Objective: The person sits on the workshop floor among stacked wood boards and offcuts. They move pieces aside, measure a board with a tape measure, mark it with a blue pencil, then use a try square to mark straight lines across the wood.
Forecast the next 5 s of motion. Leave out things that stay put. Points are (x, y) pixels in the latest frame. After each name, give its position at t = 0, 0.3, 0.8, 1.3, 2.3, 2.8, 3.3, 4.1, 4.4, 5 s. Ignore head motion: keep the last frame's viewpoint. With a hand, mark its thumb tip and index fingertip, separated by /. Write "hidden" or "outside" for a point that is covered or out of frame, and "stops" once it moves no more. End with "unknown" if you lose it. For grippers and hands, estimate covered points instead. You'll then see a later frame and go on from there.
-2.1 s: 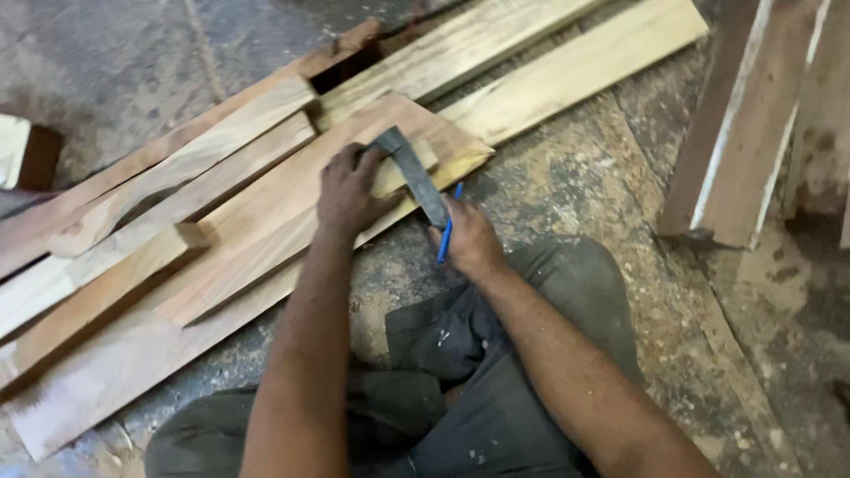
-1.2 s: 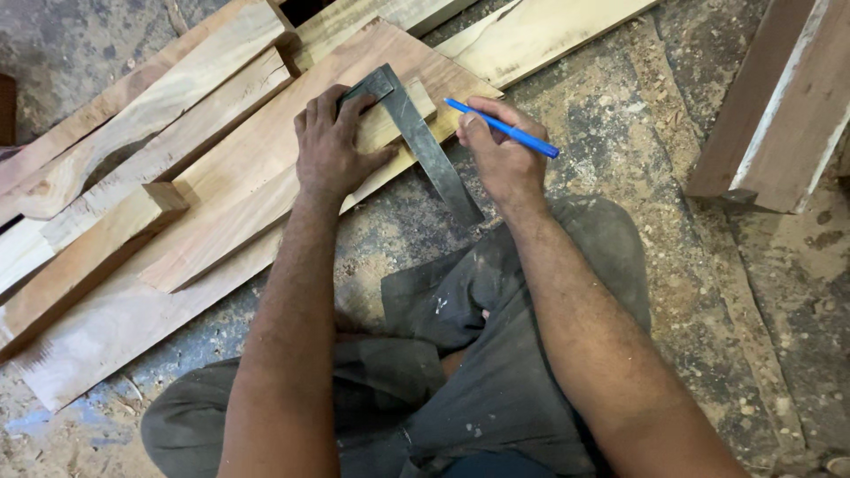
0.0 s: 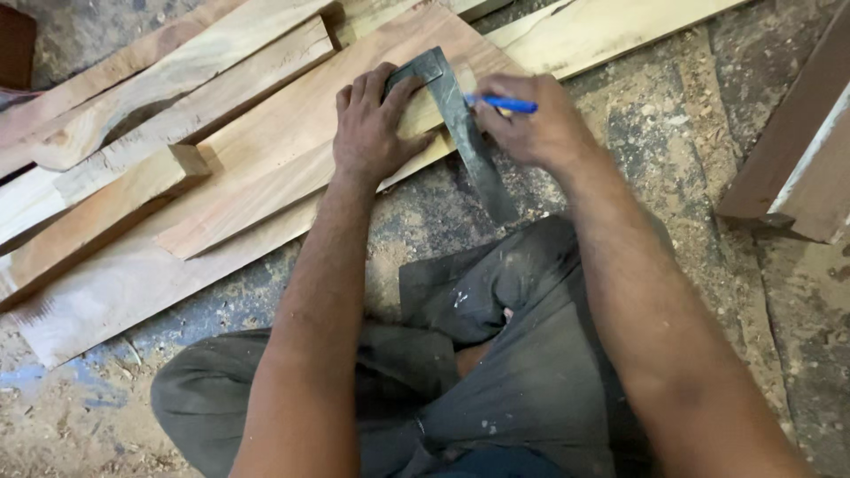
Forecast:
metal try square: (464, 130) (457, 131) (429, 152) (429, 146) (433, 145) (434, 145) (458, 132) (461, 132) (461, 130) (482, 81)
blue pencil: (502, 102) (534, 120) (485, 95) (466, 82) (480, 101) (568, 71) (515, 85) (501, 101) (486, 88) (515, 157)
short wood piece with angled end: (319, 167) (319, 163) (315, 172) (313, 177) (318, 168) (317, 168) (325, 166) (319, 167) (320, 167) (334, 156)
left hand: (431, 140)/(415, 79) (425, 143)/(407, 79) (405, 152)/(381, 101) (406, 148)/(379, 97) (410, 149)/(385, 98) (412, 144)/(387, 89) (429, 141)/(410, 80) (432, 138)/(412, 80) (432, 137)/(413, 79) (455, 98)/(427, 44)
right hand: (477, 113)/(483, 120) (503, 126)/(501, 118) (448, 120)/(453, 117) (436, 109)/(443, 109) (440, 110)/(448, 105) (503, 80)/(505, 77) (476, 91)/(474, 86) (476, 114)/(480, 105) (455, 79)/(453, 62) (501, 151)/(518, 124)

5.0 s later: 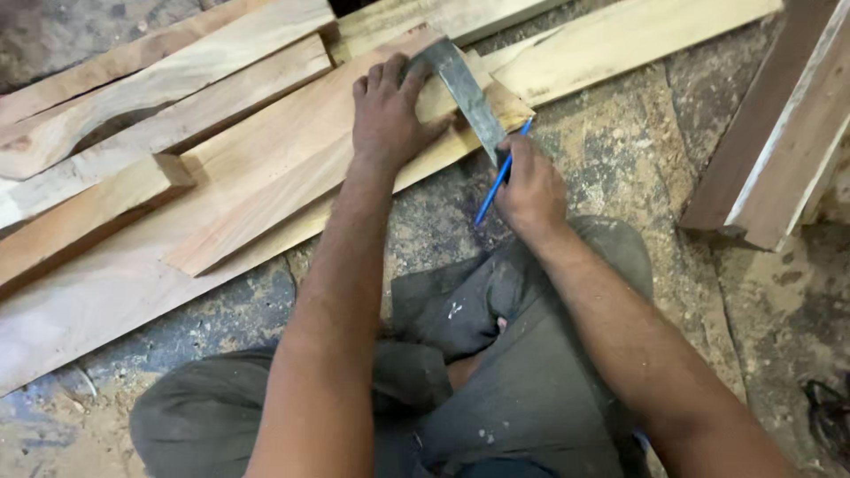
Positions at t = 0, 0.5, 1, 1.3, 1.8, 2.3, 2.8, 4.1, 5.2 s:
metal try square: (471, 104) (303, 173) (352, 170) (356, 179) (364, 180) (347, 189) (349, 189) (312, 192) (327, 173)
blue pencil: (502, 174) (387, 160) (468, 138) (482, 107) (294, 96) (291, 107) (290, 145) (252, 108) (338, 70)
short wood piece with angled end: (327, 170) (315, 176) (408, 136) (396, 133) (397, 128) (375, 138) (377, 137) (357, 140) (373, 132)
left hand: (445, 118)/(420, 68) (334, 60)/(321, 64) (411, 100)/(388, 91) (397, 91)/(394, 89) (385, 91)/(377, 96) (363, 95)/(356, 93) (364, 86)/(358, 76) (348, 111)/(338, 116) (365, 107)/(351, 88)
right hand: (488, 169)/(505, 144) (360, 185)/(370, 142) (446, 152)/(458, 120) (440, 94)/(439, 72) (292, 158)/(308, 149) (308, 174)/(331, 145) (277, 163)/(292, 145) (263, 158)/(273, 152) (308, 90)/(306, 79)

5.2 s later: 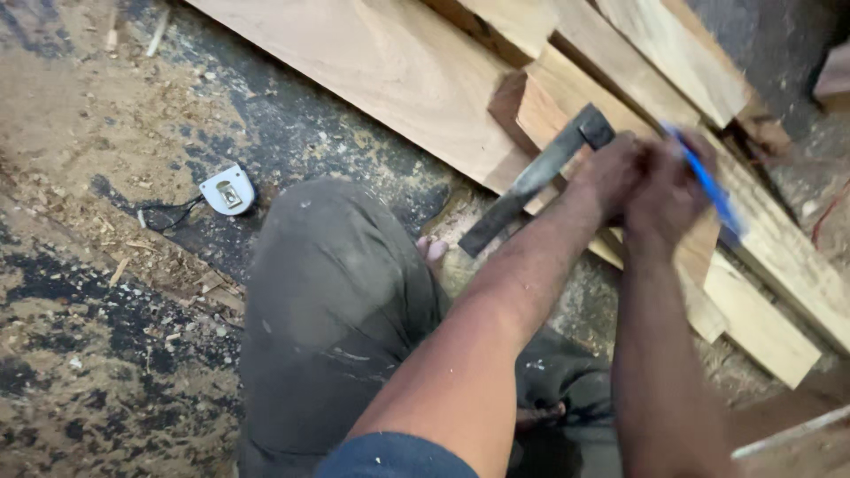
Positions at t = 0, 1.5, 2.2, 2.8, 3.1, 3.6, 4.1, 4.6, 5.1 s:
metal try square: (538, 175) (512, 149) (516, 146) (523, 150) (526, 167) (506, 170) (503, 176) (503, 183) (518, 182)
blue pencil: (701, 179) (633, 51) (594, 76) (671, 227) (640, 258) (731, 227) (565, 80) (517, 176) (588, 124)
short wood piece with angled end: (616, 207) (624, 186) (627, 188) (649, 192) (633, 205) stops
left hand: (647, 198)/(644, 170) (639, 156)/(652, 122) (634, 158)/(627, 140) (660, 171)/(645, 132) (643, 176)/(621, 142) (636, 168)/(610, 127) (590, 149)/(570, 149) (630, 173)/(616, 130) (550, 103)/(558, 96)
right hand: (657, 152)/(666, 145) (580, 56)/(583, 56) (566, 86)/(569, 82) (637, 231)/(673, 200) (619, 242)/(653, 227) (680, 208)/(686, 189) (528, 114)/(533, 119) (511, 150)/(526, 142) (537, 131)/(541, 120)

